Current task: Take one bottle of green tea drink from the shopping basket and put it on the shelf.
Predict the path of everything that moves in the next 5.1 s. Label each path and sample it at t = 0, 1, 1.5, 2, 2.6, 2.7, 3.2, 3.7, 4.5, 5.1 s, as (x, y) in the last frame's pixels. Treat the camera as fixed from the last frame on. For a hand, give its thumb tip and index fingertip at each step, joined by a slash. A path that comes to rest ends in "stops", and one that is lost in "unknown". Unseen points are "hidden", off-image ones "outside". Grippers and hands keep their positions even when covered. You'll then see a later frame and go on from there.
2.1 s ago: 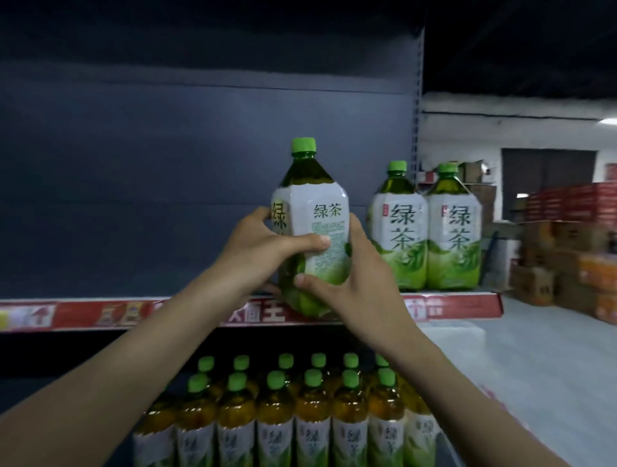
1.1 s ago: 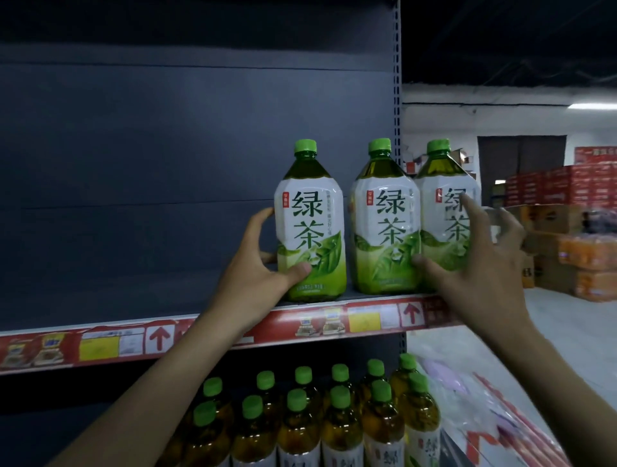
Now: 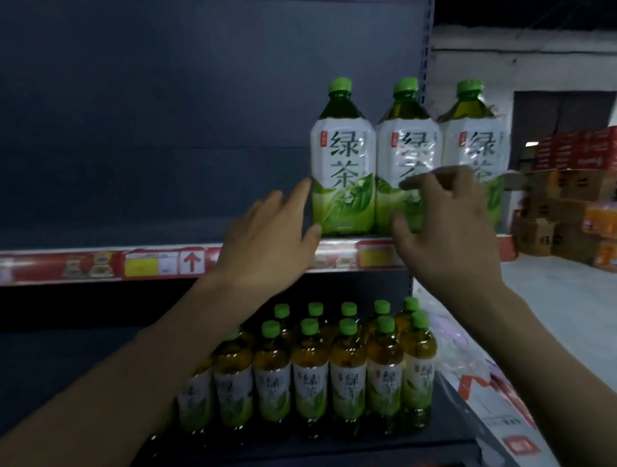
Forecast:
large green tea bottle: hidden hidden hidden hidden hidden hidden hidden (167, 209) (256, 166) (278, 168)

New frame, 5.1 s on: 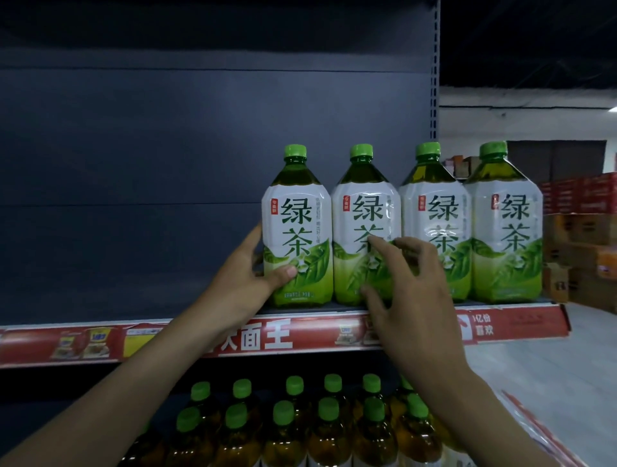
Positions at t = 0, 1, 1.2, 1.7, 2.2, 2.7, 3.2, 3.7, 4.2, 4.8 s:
large green tea bottle: hidden hidden hidden hidden hidden hidden hidden hidden outside (212, 220)
left hand: (294, 269)/(281, 218) outside unknown
right hand: (366, 290)/(373, 239) outside unknown

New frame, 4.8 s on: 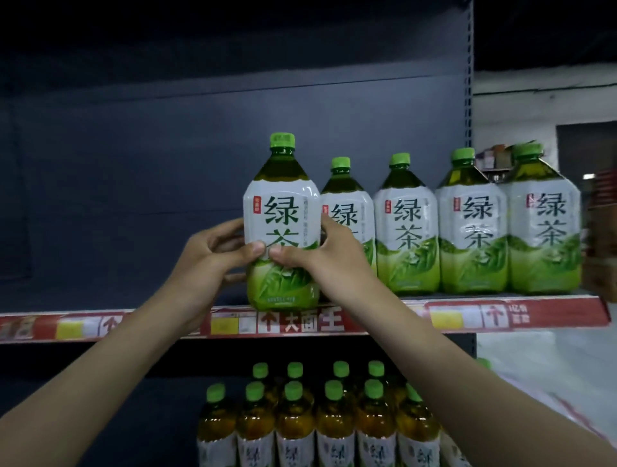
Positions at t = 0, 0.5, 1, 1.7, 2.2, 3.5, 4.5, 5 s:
large green tea bottle: (282, 226) (268, 236) (273, 234) (285, 234) (286, 234) hidden hidden hidden
left hand: (270, 252)/(266, 222) (260, 262)/(256, 228) (273, 278)/(271, 243) (298, 271)/(285, 234) (298, 271)/(284, 236) unknown
right hand: (268, 254)/(285, 221) (261, 269)/(294, 235) (289, 265)/(315, 249) (330, 277)/(339, 231) (340, 278)/(344, 237) unknown

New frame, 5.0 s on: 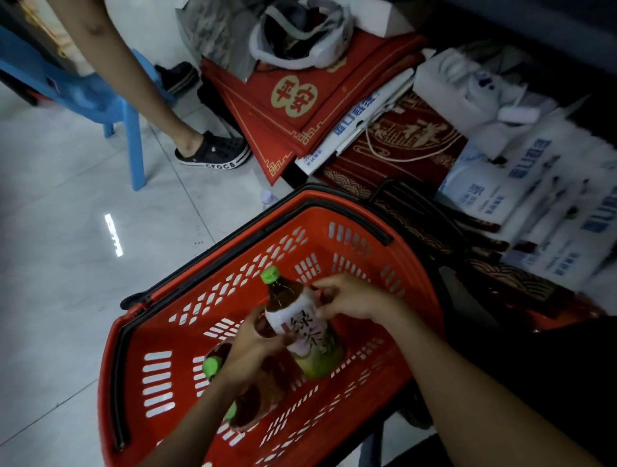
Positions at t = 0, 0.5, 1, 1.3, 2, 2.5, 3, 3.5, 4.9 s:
large green tea bottle: (302, 325) (332, 171) hidden hidden hidden hidden hidden hidden hidden
left hand: (298, 338)/(282, 310) (301, 168)/(288, 134) unknown
right hand: (317, 316)/(307, 288) (337, 198)/(350, 83) unknown

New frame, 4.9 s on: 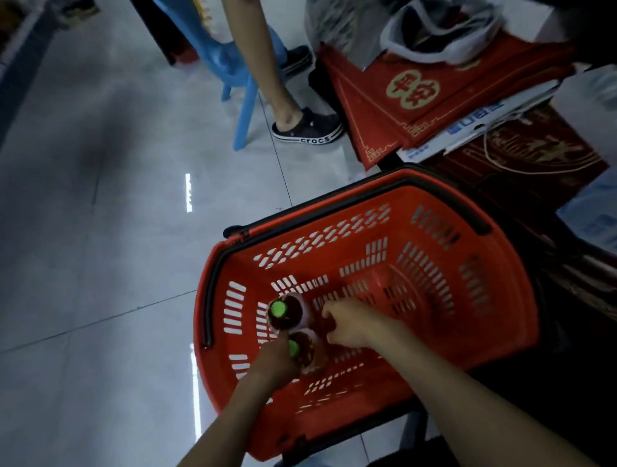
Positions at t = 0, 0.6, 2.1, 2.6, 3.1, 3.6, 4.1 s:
large green tea bottle: (305, 350) (343, 329) (492, 207) hidden hidden hidden hidden
left hand: (303, 367)/(289, 332) (344, 339)/(335, 319) (483, 212)/(455, 188) unknown
right hand: (325, 335)/(326, 320) (355, 348)/(342, 303) (519, 193)/(505, 148) unknown

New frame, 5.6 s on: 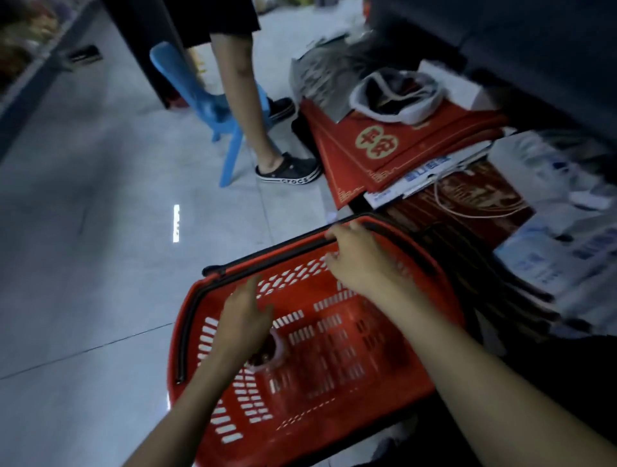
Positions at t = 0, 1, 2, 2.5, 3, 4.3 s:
large green tea bottle: (264, 350) (307, 352) (325, 332) (412, 265) hidden hidden
left hand: (269, 306)/(262, 280) (306, 372)/(299, 333) (320, 350)/(321, 321) (399, 249)/(380, 204) unknown
right hand: (328, 251)/(327, 235) (326, 370)/(324, 335) (341, 329)/(346, 324) (417, 274)/(436, 167) unknown

